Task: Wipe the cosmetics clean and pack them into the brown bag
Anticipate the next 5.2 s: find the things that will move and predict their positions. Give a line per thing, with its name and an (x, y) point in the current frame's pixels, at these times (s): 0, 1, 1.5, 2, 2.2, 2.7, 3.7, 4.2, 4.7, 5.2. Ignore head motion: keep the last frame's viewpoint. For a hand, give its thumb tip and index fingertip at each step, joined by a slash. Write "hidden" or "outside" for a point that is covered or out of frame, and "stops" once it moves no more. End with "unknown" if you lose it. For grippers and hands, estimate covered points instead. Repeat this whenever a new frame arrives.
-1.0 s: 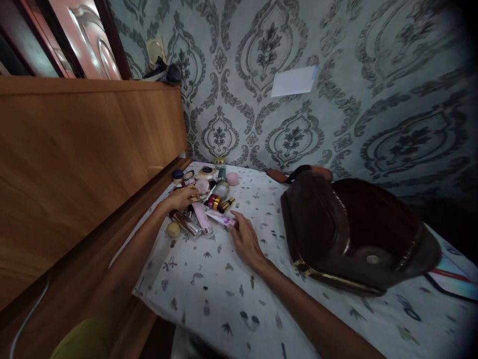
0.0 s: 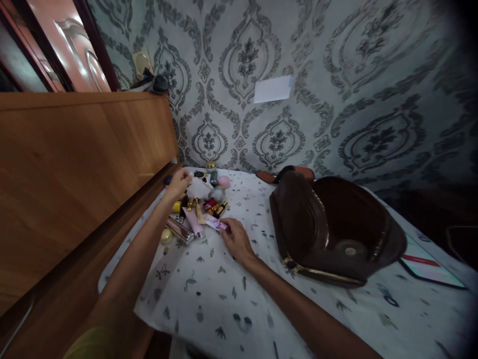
white wipe: (199, 187) (204, 204) (206, 211) (203, 223) (203, 230) (200, 234) (221, 232) (210, 221) stops
left hand: (193, 175)/(193, 177) (239, 199)/(228, 193) (222, 192)/(218, 187) (206, 218)/(207, 216) (204, 233)/(207, 227) (199, 234)/(204, 228) (217, 233)/(221, 232) (219, 235)/(224, 229) (225, 235)/(227, 226) (220, 235)/(225, 229)
right hand: (221, 229)/(218, 223) (223, 226)/(220, 222) (223, 226)/(220, 223) (225, 225)/(222, 219) (224, 217)/(221, 212) (220, 232)/(220, 224) (225, 216)/(221, 214) (196, 177)/(196, 174) (192, 174)/(195, 173) (191, 158)/(194, 159)

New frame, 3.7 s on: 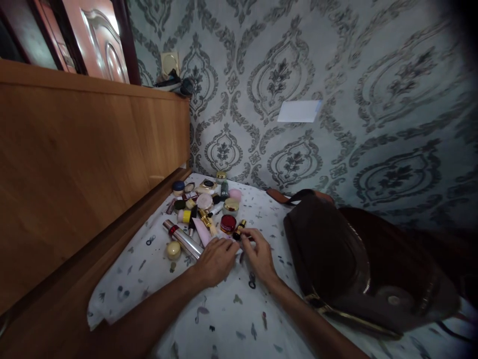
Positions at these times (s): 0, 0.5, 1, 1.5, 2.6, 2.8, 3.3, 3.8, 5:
white wipe: (238, 253) (223, 238) (227, 238) (226, 239) (259, 244) (250, 239) (249, 251) (260, 262) (271, 283)
square gold compact with glittery lid: (208, 184) (208, 184) (208, 180) (208, 175) (262, 275) (261, 270) (273, 267) (283, 264) (277, 266)
left hand: (232, 254)/(237, 253) (233, 256)/(239, 249) (241, 257)/(243, 246) (236, 257)/(242, 250) (262, 244)/(258, 238) (250, 237)/(248, 231) (255, 250)/(259, 250) (261, 263)/(265, 266) (265, 282)/(284, 281)
right hand: (243, 236)/(238, 233) (208, 185)/(208, 183) (201, 181)/(203, 180) (207, 166)/(209, 167) (249, 285)/(254, 260) (255, 285)/(254, 255) (291, 255)/(268, 251) (306, 255)/(278, 247) (296, 255)/(270, 253)

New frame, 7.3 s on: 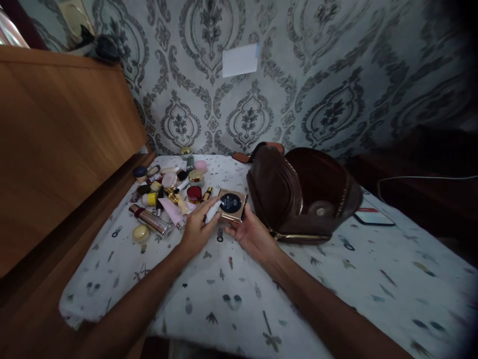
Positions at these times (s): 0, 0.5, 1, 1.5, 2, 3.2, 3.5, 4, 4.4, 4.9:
white wipe: (213, 211) (207, 209) (211, 206) (221, 210) (234, 215) (231, 218) (215, 211) (220, 215) (221, 214) (231, 220)
square gold compact with glittery lid: (232, 205) (227, 212) (222, 215) (229, 217) (237, 231) (242, 212) (234, 221) (228, 230) (226, 231) (233, 207)
left hand: (219, 213)/(221, 197) (211, 208)/(210, 193) (208, 204)/(213, 201) (215, 211)/(221, 204) (227, 226)/(239, 215) (224, 227)/(231, 222) (212, 211)/(214, 209) (217, 209)/(222, 209) (220, 212)/(225, 211) (231, 230)/(238, 223)
right hand: (241, 201)/(231, 198) (235, 210)/(227, 204) (221, 223)/(222, 205) (225, 220)/(225, 207) (237, 205)/(225, 212) (245, 204)/(235, 207) (237, 208)/(231, 212) (227, 222)/(221, 218) (227, 217)/(221, 222) (240, 203)/(227, 205)

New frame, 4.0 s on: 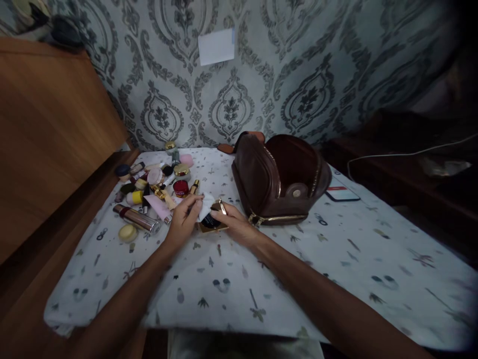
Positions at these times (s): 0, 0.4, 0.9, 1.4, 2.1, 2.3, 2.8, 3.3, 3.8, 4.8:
white wipe: (205, 205) (205, 204) (216, 208) (208, 204) (192, 206) (190, 206) (194, 203) (198, 205) (197, 206) (201, 211)
square gold compact with glittery lid: (213, 218) (212, 220) (218, 196) (221, 202) (216, 203) (212, 207) (214, 202) (215, 212) (214, 211) (218, 203)
left hand: (201, 200)/(207, 200) (204, 203)/(210, 201) (217, 218)/(223, 211) (205, 209)/(208, 207) (194, 197)/(192, 205) (190, 195)/(190, 200) (198, 200)/(197, 193) (202, 202)/(199, 197) (203, 202)/(200, 198) (208, 209)/(209, 203)
right hand: (211, 211)/(206, 209) (211, 206)/(207, 212) (224, 192)/(212, 195) (227, 191)/(216, 195) (225, 192)/(216, 194) (220, 194)/(216, 191) (223, 193)/(225, 193) (210, 207)/(209, 200) (215, 202)/(211, 200) (227, 190)/(215, 197)

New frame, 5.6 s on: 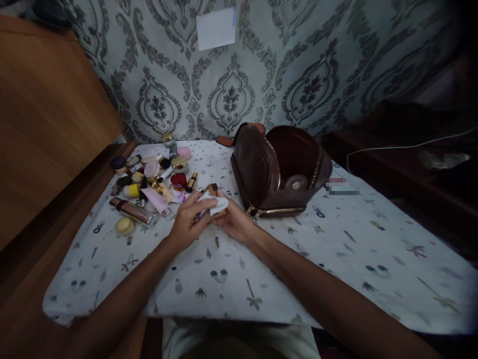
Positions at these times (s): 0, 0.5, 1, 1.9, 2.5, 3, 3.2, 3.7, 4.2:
white wipe: (216, 204) (197, 200) (188, 190) (202, 202) stops
square gold compact with glittery lid: (214, 192) (215, 198) (213, 201) (256, 157) (300, 138) (296, 131) (290, 131) (289, 140) (290, 137)
left hand: (211, 210)/(219, 203) (197, 205)/(205, 208) (190, 193)/(193, 191) (202, 206)/(201, 200) (198, 206)/(199, 199) (202, 208)/(201, 202) (202, 208)/(202, 201) (200, 208)/(200, 201) (198, 209)/(198, 201)
right hand: (215, 189)/(207, 195) (225, 184)/(210, 189) (225, 183)/(205, 194) (287, 142)/(260, 140) (337, 125)/(299, 120) (323, 118)/(312, 119) (310, 119)/(308, 120) (303, 127)/(302, 126) (308, 124)/(304, 125)

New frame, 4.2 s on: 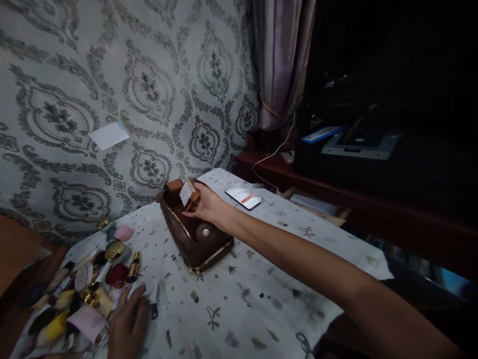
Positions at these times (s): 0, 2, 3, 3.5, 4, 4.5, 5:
square gold compact with glittery lid: (189, 194) (181, 211) (182, 209) stops
right hand: (191, 185)/(187, 188) (183, 213)/(187, 207) (182, 211)/(186, 205) unknown

